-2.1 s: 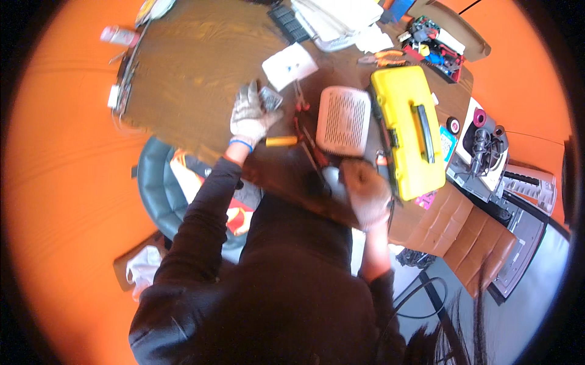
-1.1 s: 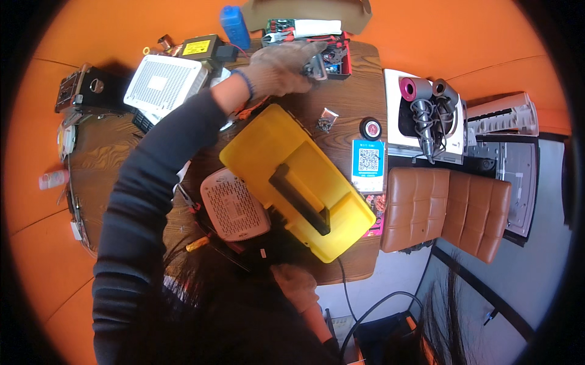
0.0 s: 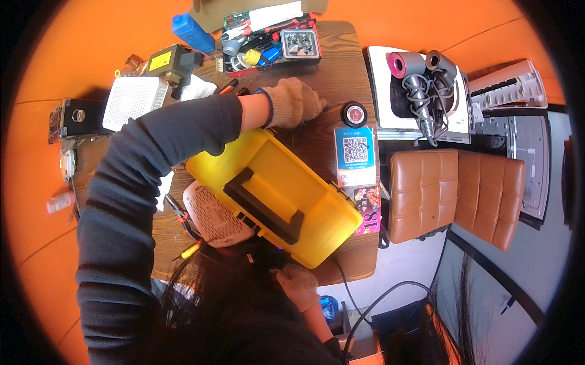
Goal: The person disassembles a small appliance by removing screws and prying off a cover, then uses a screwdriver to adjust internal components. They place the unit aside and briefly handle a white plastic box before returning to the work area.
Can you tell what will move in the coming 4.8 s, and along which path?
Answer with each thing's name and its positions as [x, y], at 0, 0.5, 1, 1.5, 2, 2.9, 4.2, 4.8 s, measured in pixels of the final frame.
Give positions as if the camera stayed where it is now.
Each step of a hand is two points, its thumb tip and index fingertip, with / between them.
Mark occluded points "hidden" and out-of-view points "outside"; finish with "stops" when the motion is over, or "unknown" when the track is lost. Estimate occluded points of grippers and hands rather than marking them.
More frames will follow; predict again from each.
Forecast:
small packet of screws: [294, 88] [290, 66] [285, 44] hidden hidden hidden hidden hidden
left hand: [296, 114]/[315, 101] [296, 112]/[310, 98] [277, 50]/[289, 26] [287, 44]/[308, 22] [298, 34]/[308, 19] [113, 194]/[102, 178] [188, 225]/[183, 220] [182, 216]/[178, 211]
right hand: [276, 271]/[284, 275] [278, 271]/[284, 267] [281, 271]/[286, 263] [282, 271]/[287, 265] [281, 271]/[286, 260] [289, 280]/[292, 276] [262, 286]/[268, 282] [272, 295]/[274, 290]

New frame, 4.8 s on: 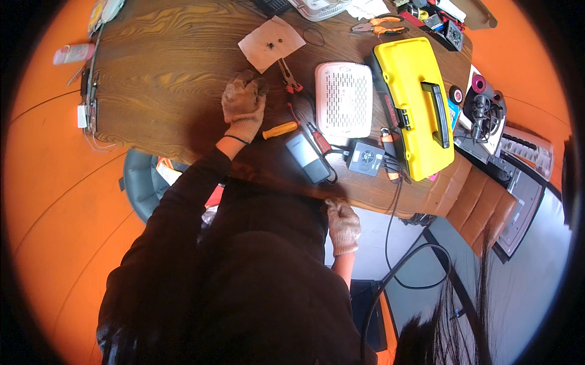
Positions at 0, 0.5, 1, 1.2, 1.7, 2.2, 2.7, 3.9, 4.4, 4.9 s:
white perforated plastic box: [344, 99] [344, 99] [344, 99] [344, 99] [344, 99] [344, 99] [330, 76] [354, 88] [355, 87] [339, 69]
left hand: [263, 91]/[259, 84] [286, 85]/[285, 79] [276, 69]/[271, 49] [269, 62]/[256, 51] [344, 111]/[349, 84] [355, 207]/[369, 199] [323, 79]/[305, 74] [340, 88]/[323, 69] [341, 71]/[318, 61] [311, 42]/[314, 39]
right hand: [331, 206]/[330, 202] [331, 206]/[331, 201] [328, 207]/[328, 209] [325, 208]/[323, 205] [313, 242]/[312, 240] [322, 260]/[320, 261] [343, 242]/[337, 243] [335, 229]/[334, 227] [358, 104]/[360, 101] [337, 114]/[349, 100]

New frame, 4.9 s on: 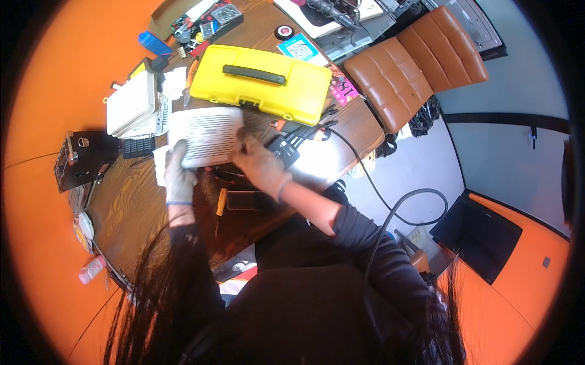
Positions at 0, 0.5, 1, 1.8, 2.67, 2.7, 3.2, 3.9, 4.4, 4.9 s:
white perforated plastic box: [207, 136] [287, 200] [365, 205] [390, 174] [353, 161] [351, 163] [348, 156] [359, 167] [360, 170] [360, 174]
white plastic bag of circuit boards: [362, 153] [362, 153] [362, 153] [360, 143] [348, 145] [349, 145] [339, 152] [341, 158] [336, 175] [348, 173]
left hand: [178, 144]/[182, 138] [242, 212]/[248, 199] [335, 206]/[334, 214] [360, 135]/[352, 125] [352, 166]/[349, 172] [351, 166]/[348, 171] [338, 157]/[335, 160] [352, 172]/[350, 174] [360, 200]/[355, 199] [326, 188]/[322, 189]
right hand: [235, 159]/[236, 140] [310, 205]/[294, 196] [375, 207]/[367, 208] [391, 183]/[394, 186] [357, 169]/[353, 167] [353, 171]/[352, 167] [347, 187]/[347, 181] [350, 193]/[353, 186] [348, 207]/[348, 200] [369, 195]/[368, 197]

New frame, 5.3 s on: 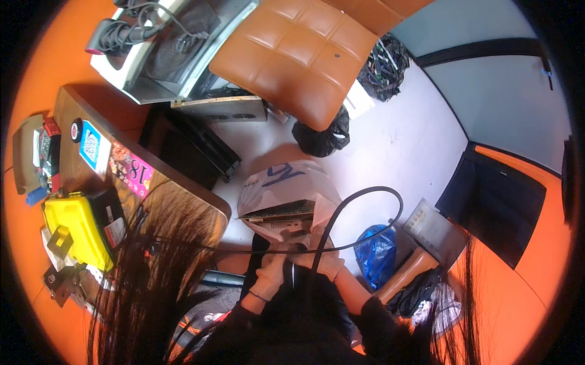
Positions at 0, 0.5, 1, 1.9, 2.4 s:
white plastic bag of circuit boards: [288, 203] [299, 190] [333, 157] [430, 136] [429, 160]
left hand: [283, 244]/[288, 238] [311, 242]/[310, 234] [399, 202]/[389, 181] [214, 221]/[228, 207] [204, 224]/[193, 221]
right hand: [288, 253]/[293, 241] [307, 232]/[330, 223] [386, 162]/[388, 145] [460, 145]/[463, 150] [452, 166]/[454, 169]

